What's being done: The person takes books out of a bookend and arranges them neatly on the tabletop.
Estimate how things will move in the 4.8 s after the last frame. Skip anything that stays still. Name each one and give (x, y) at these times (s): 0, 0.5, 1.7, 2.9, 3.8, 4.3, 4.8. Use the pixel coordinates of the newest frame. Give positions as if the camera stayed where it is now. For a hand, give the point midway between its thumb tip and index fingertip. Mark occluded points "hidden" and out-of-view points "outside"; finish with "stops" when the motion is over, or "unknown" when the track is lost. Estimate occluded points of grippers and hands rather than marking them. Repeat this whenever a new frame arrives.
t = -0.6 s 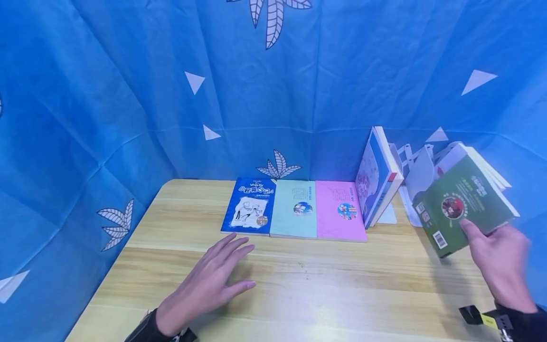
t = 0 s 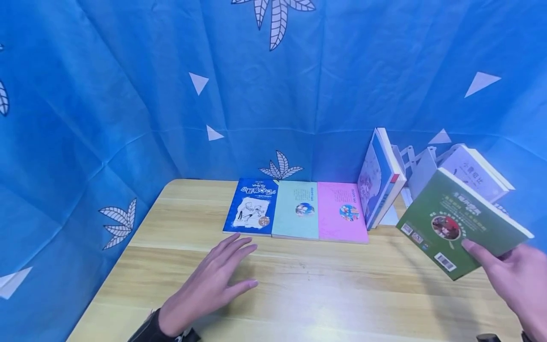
green paperback book: (457, 224) (425, 245) (355, 282) (299, 260) (210, 196) (201, 193) (205, 197)
left hand: (251, 265) (260, 263) (306, 281) (268, 249) (187, 191) (180, 186) (186, 187)
right hand: (468, 238) (432, 255) (358, 287) (351, 288) (362, 289) (368, 288) (369, 289)

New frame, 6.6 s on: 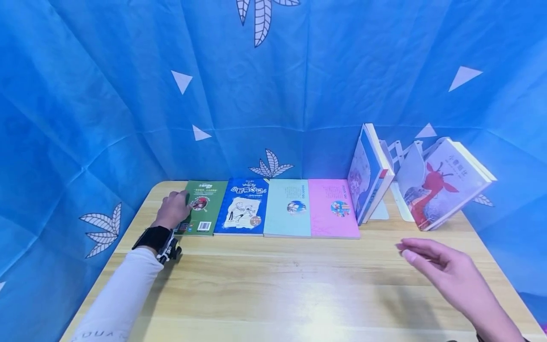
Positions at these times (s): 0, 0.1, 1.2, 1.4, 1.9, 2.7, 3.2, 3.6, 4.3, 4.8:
book with red deer cover: (446, 185) (446, 185) (446, 185) (446, 185) (446, 185) (443, 183) (436, 181) (435, 180) (430, 181) (429, 185)
left hand: (181, 198) (182, 200) (206, 205) (216, 213) (230, 227) (233, 231) (232, 234) (240, 247) (250, 255) (249, 254)
right hand: (396, 247) (408, 240) (461, 207) (460, 205) (457, 204) (446, 200) (431, 192) (431, 188) (430, 189) (434, 192)

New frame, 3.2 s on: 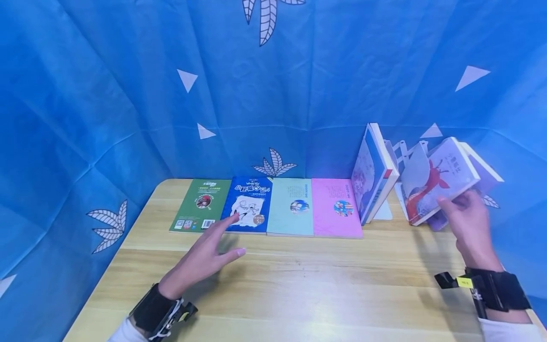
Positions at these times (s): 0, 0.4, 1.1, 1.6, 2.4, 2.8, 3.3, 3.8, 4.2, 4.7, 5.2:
book with red deer cover: (441, 181) (440, 181) (435, 181) (435, 186) (456, 209) (454, 226) (422, 240) (382, 253) (356, 264) (339, 276) (336, 280)
left hand: (235, 232) (244, 245) (253, 253) (252, 252) (260, 251) unknown
right hand: (436, 193) (436, 189) (435, 190) (439, 193) (471, 222) (476, 240) (447, 256) (398, 257) (371, 267) (350, 277) (346, 279)

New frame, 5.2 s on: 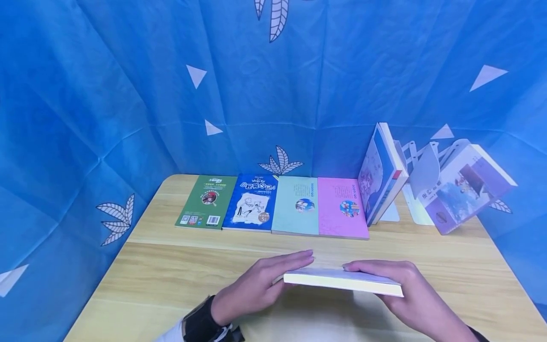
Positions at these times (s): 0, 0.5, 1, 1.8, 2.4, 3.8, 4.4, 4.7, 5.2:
book with red deer cover: (342, 280) (331, 274) (293, 262) (237, 253) (208, 258) (179, 268) stops
left hand: (297, 267) (288, 267) (256, 252) (206, 239) (178, 242) (154, 255) (152, 267) (152, 265) (153, 258)
right hand: (352, 280) (336, 284) (340, 272) (364, 261) (375, 256) (397, 243) (403, 241) (403, 241) (413, 232)

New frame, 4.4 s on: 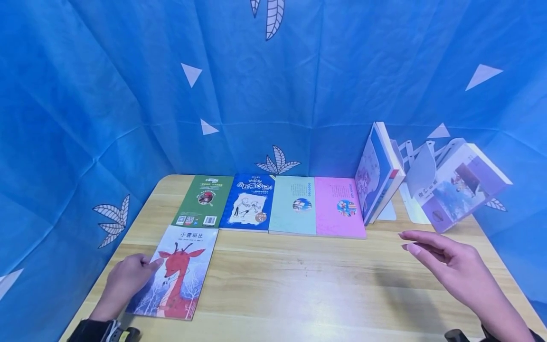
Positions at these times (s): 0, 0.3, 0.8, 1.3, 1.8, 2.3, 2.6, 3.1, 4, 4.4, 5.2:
purple and white book: (462, 188) (462, 188) (462, 188) (462, 188) (462, 188) (461, 188) (460, 189) (460, 188) (461, 191) (462, 198) (455, 216)
left hand: (148, 269) (147, 267) (148, 260) (171, 239) (196, 246) (209, 251) (211, 252) (212, 254) (221, 260) (221, 258) (227, 255)
right hand: (400, 241) (401, 240) (410, 231) (455, 207) (477, 201) (469, 200) (460, 199) (455, 203) (456, 212) (465, 225) (459, 226)

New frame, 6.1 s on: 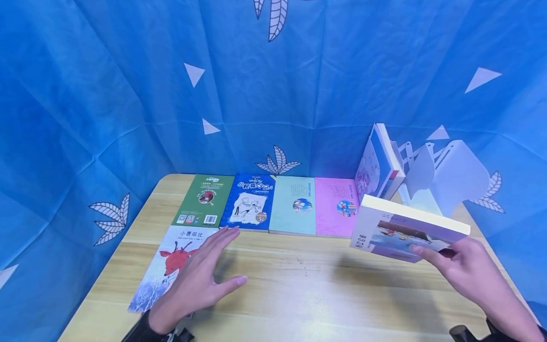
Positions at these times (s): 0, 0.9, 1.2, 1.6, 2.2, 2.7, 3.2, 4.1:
purple and white book: (406, 232) (368, 256) (357, 261) (342, 265) (332, 263) (323, 263) (293, 259) (251, 269)
left hand: (237, 252) (264, 259) (273, 265) (284, 270) (294, 268) (286, 266) (265, 255) (227, 258)
right hand: (407, 237) (369, 260) (359, 264) (344, 267) (332, 265) (325, 264) (332, 265) (347, 246)

